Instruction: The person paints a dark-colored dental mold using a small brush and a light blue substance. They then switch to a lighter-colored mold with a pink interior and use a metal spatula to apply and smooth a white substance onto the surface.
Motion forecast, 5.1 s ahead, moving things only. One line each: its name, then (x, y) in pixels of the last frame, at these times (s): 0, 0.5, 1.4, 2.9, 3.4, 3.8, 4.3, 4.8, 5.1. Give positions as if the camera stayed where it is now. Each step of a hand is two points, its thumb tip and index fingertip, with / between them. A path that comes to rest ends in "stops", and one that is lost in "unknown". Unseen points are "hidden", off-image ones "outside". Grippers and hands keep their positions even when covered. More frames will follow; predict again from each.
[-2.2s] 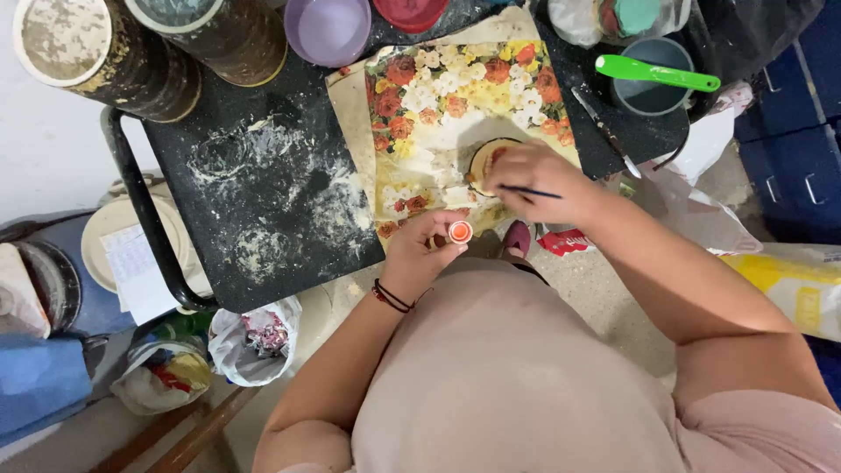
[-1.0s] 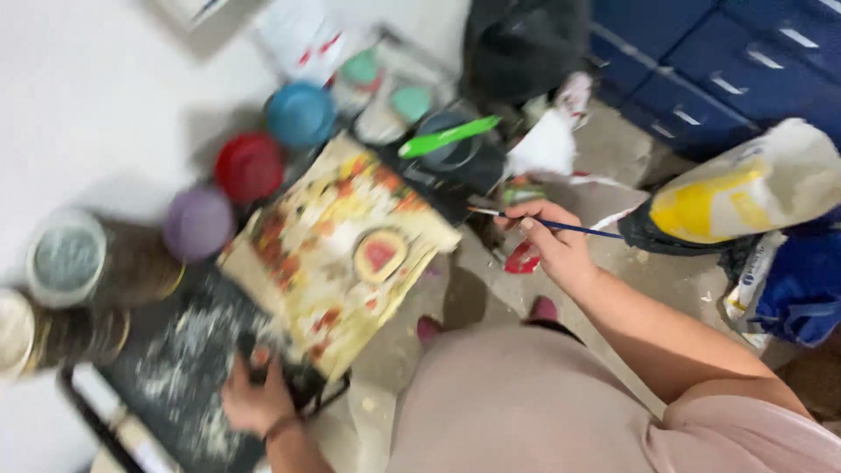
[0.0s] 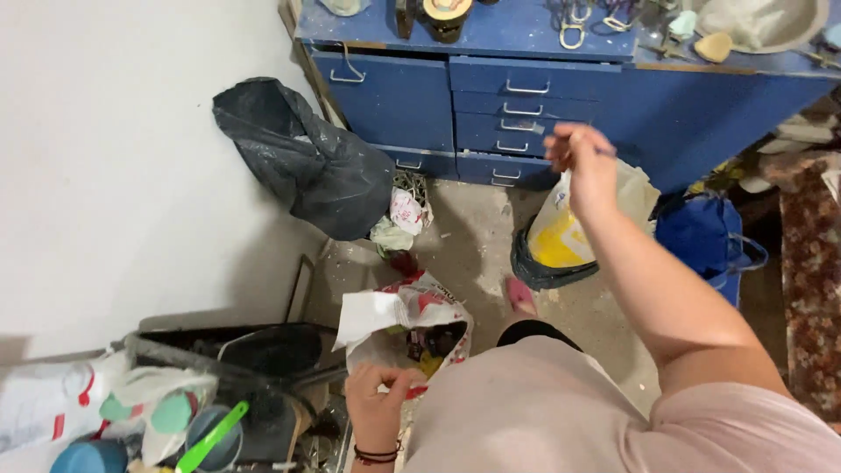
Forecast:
blue-handled paintbrush: (578, 142) outside hidden hidden outside outside outside outside outside
left hand: (414, 366)/(408, 393) (452, 232)/(436, 219) (460, 170)/(444, 161) outside outside unknown
right hand: (577, 131)/(559, 132) outside outside outside outside outside outside outside outside

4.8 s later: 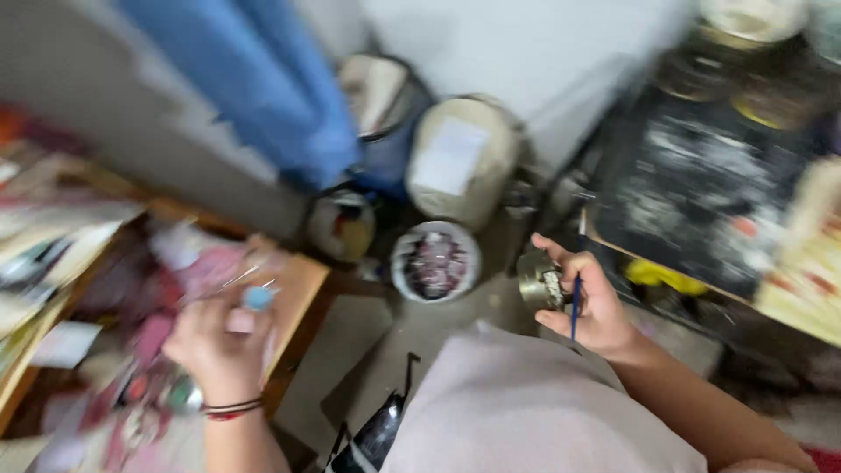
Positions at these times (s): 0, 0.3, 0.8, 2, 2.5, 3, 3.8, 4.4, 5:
blue-handled paintbrush: (577, 279) (776, 324) outside (741, 244) (831, 251) (835, 272) outside (800, 251) (777, 244)
small light blue bottle cap: (258, 298) (573, 237) (686, 217) (715, 213) stops
dark brass flask ring: (541, 281) (731, 309) (816, 316) (688, 183) (712, 189) (737, 200) (754, 208) (765, 228) (695, 197)
left hand: (258, 312)/(241, 291) (577, 248)/(580, 221) (684, 232)/(684, 195) (693, 221)/(702, 151) (704, 235)/(726, 164) (723, 245)/(763, 165) (745, 246)/(775, 170) (765, 227)/(799, 198) (683, 221)/(690, 177)
right hand: (542, 313)/(568, 289) (712, 335)/(762, 320) (799, 340)/outside (730, 227)/(725, 222) (807, 226)/(791, 216) (810, 233)/(786, 247) outside/(825, 233) (745, 248)/(781, 226) (758, 226)/(754, 218)

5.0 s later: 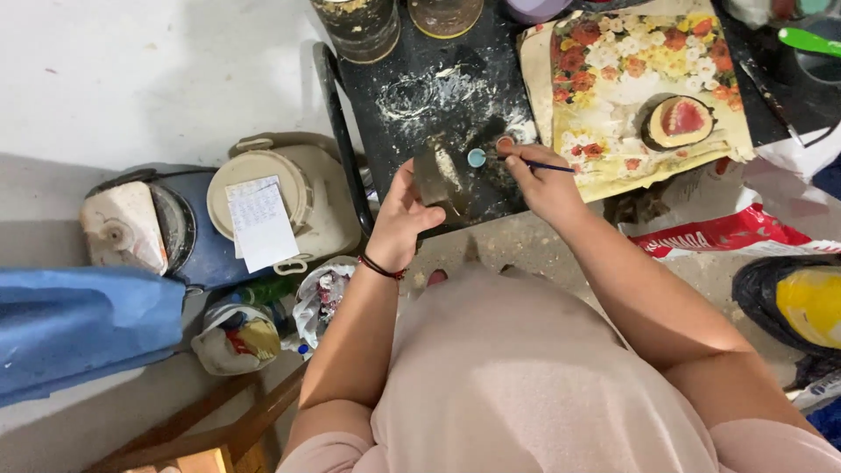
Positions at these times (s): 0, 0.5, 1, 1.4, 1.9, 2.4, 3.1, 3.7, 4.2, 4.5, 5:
blue-handled paintbrush: (532, 163) (512, 157) (535, 178) (546, 198) (554, 212) (559, 233) (561, 233) (580, 216) (533, 192) (529, 178) (519, 160)
dark brass flask ring: (440, 179) (441, 183) (452, 182) (460, 188) (463, 187) (467, 185) (466, 194) (474, 199) (488, 199) (489, 190) (436, 186)
left hand: (444, 211)/(426, 159) (445, 213)/(429, 158) (447, 201)/(455, 159) (452, 206)/(458, 166) (452, 208)/(449, 166) (482, 232)/(464, 146) (475, 244)/(444, 147) (493, 239)/(461, 164) (480, 218)/(485, 184) (478, 229)/(463, 143) (425, 199)/(422, 168)
right hand: (508, 157)/(502, 150) (489, 153)/(489, 155) (495, 170)/(486, 167) (501, 193)/(504, 203) (509, 203)/(507, 212) (517, 216)/(503, 217) (525, 214)/(515, 220) (543, 198)/(530, 205) (512, 219)/(507, 170) (473, 250)/(506, 153) (499, 156)/(493, 156)

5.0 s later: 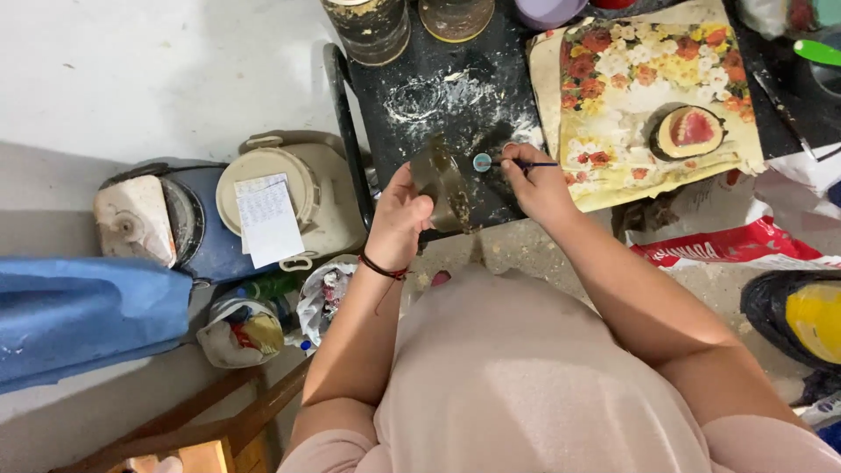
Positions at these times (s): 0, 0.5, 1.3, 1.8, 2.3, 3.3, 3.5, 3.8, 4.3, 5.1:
blue-handled paintbrush: (526, 164) (533, 156) (549, 202) (561, 206) (561, 219) (592, 231) (573, 228) (703, 245) (750, 339) outside
dark brass flask ring: (442, 188) (444, 188) (461, 194) (465, 193) (470, 197) (473, 196) (485, 196) (521, 179) (701, 129) (672, 129)
left hand: (430, 201)/(429, 169) (417, 185)/(435, 168) (441, 182)/(457, 170) (453, 186)/(465, 172) (470, 210)/(467, 154) (484, 231)/(456, 166) (486, 222)/(477, 182) (519, 206)/(530, 167) (693, 163)/(727, 96) (669, 165)/(680, 97)
right hand: (506, 159)/(500, 160) (517, 149)/(507, 152) (505, 187)/(493, 186) (523, 189)/(514, 197) (524, 204)/(513, 209) (549, 213)/(533, 218) (539, 209)/(525, 204) (687, 214)/(668, 193) (745, 320)/(728, 307) outside

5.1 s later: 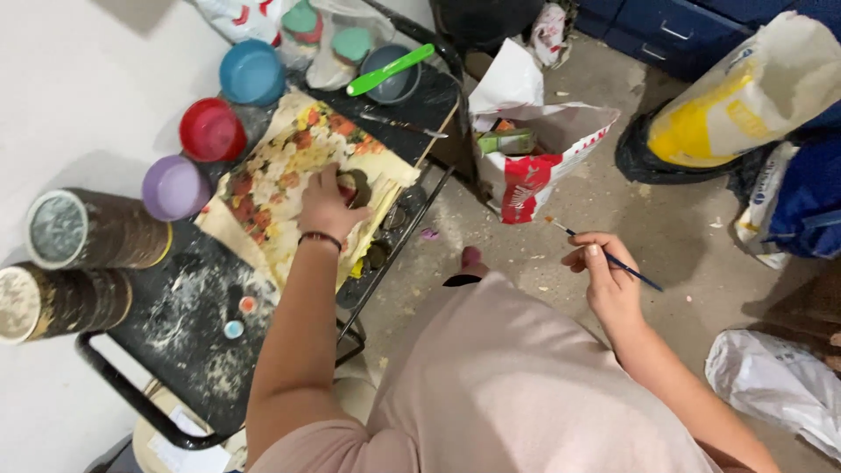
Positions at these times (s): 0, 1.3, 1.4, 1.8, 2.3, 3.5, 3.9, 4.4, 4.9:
blue-handled paintbrush: (606, 255) (563, 96) (559, 99) (569, 100) (625, 19) outside outside outside outside
dark brass flask ring: (348, 191) (368, 179) (354, 169) (327, 101) (323, 101) hidden hidden hidden (323, 107)
upper denture mold with pink palate: (347, 194) (369, 187) (356, 175) (329, 107) (321, 108) hidden hidden hidden (322, 104)
left hand: (370, 213)/(334, 167) (390, 206)/(352, 165) (378, 195)/(338, 152) (347, 133)/(318, 88) (349, 148)/(293, 82) outside outside outside outside
right hand: (592, 244)/(576, 240) (540, 99)/(524, 103) (535, 101)/(519, 107) (540, 94)/(522, 95) (609, 13)/(600, 9) outside outside outside outside

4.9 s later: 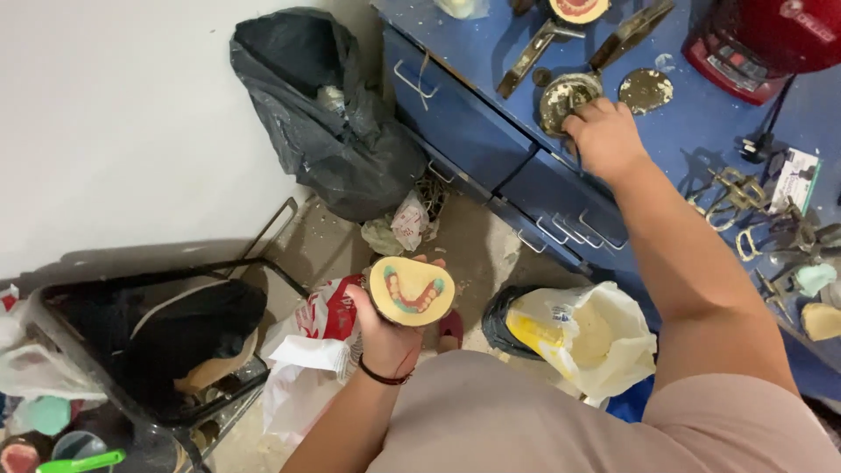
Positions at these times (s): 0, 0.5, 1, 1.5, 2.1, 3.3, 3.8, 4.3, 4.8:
blue-handled paintbrush: (520, 210) (436, 311) (342, 423) outside hidden hidden hidden hidden hidden
dark brass flask ring: (569, 104) (548, 232) (312, 420) outside outside hidden hidden hidden hidden
lower denture mold with blue ends: (411, 290) (316, 420) outside outside outside outside outside outside outside
left hand: (342, 284)/(418, 252) (243, 436)/(314, 377) outside outside outside outside outside outside outside
right hand: (568, 134)/(571, 127) (569, 244)/(572, 228) (334, 432)/(334, 413) outside outside outside outside outside outside

